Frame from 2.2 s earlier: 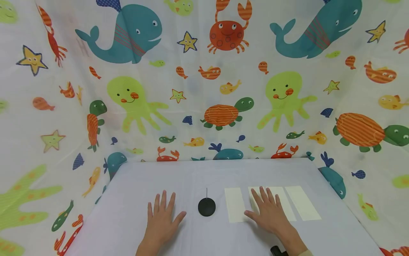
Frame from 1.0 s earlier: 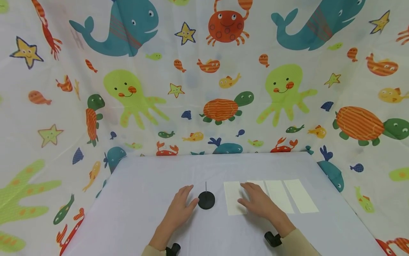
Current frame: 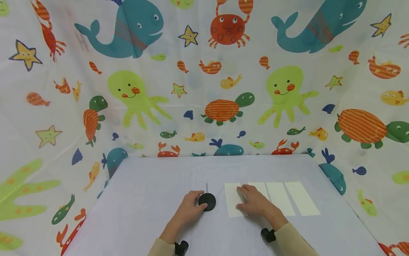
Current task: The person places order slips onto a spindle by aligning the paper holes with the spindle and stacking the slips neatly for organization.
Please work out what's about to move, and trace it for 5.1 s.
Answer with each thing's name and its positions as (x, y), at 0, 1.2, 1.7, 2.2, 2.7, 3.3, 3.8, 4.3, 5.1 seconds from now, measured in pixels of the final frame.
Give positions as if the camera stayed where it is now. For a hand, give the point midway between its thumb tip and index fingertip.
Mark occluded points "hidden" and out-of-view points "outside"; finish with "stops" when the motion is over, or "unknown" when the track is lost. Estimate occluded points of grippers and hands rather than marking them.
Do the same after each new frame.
white paper order slip: (234, 200) (232, 200) (232, 201) (232, 200) (232, 200) (231, 200) (228, 197) (227, 192) (224, 187)
right hand: (234, 198) (233, 201) (232, 202) (232, 200) (230, 196) (231, 198) (229, 195) (227, 191) (224, 185)

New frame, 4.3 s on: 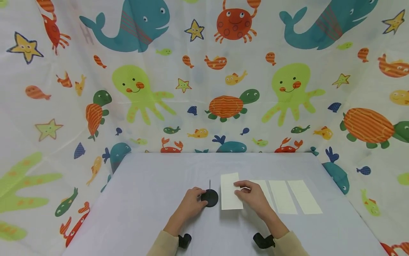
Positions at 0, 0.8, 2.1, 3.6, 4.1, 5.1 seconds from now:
white paper order slip: (231, 191) (228, 186) (219, 188) (216, 189) (216, 189) (214, 203)
left hand: (203, 198) (201, 197) (200, 179) (204, 173) (204, 174) (203, 188)
right hand: (231, 189) (228, 184) (219, 186) (217, 186) (216, 188) (214, 203)

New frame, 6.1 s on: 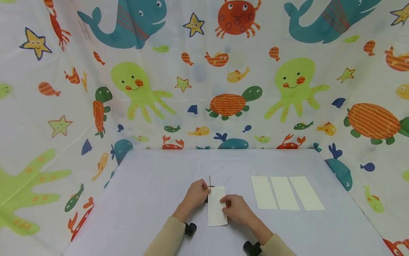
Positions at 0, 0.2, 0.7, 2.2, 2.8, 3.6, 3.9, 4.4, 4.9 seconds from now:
right hand: (218, 208) (218, 208) (219, 209) (252, 204) (258, 191) (262, 193) stops

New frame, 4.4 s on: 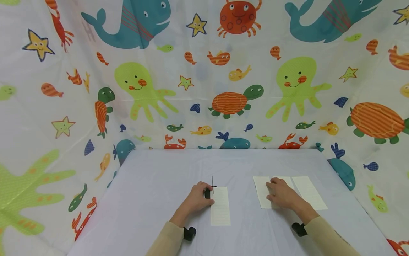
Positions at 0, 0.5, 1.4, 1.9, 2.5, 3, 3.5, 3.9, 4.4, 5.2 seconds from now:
white paper order slip: (263, 193) (264, 194) (264, 196) (263, 196) (255, 195) (249, 195) (243, 193) (240, 191) (232, 190) (222, 188)
left hand: (210, 197) (210, 198) (210, 199) (210, 198) (210, 198) (209, 198) (209, 197) (207, 194) (204, 184) (206, 171)
right hand: (264, 193) (264, 193) (263, 192) (262, 192) (255, 193) (249, 191) (243, 190) (240, 189) (232, 187) (222, 187)

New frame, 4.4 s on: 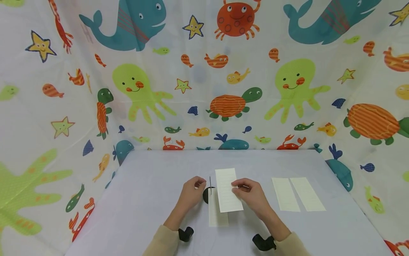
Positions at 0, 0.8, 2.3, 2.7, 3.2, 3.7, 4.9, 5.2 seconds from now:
white paper order slip: (228, 190) (219, 188) (217, 194) (217, 199) (218, 205) (218, 208) stops
left hand: (202, 184) (204, 172) (205, 179) (204, 183) (205, 190) (205, 193) (207, 198) (207, 198)
right hand: (229, 188) (219, 187) (218, 193) (218, 199) (219, 207) (221, 211) (221, 212) (223, 213)

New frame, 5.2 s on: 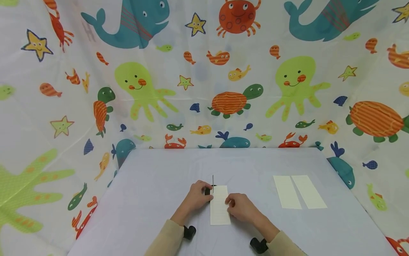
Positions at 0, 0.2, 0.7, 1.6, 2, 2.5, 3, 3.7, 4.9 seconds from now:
white paper order slip: (287, 192) (287, 192) (287, 192) (287, 192) (287, 192) (287, 192) (287, 192) (279, 188) (272, 191)
right hand: (224, 209) (227, 209) (240, 208) (271, 196) (281, 190) (285, 192) (285, 192) (284, 194) (278, 193)

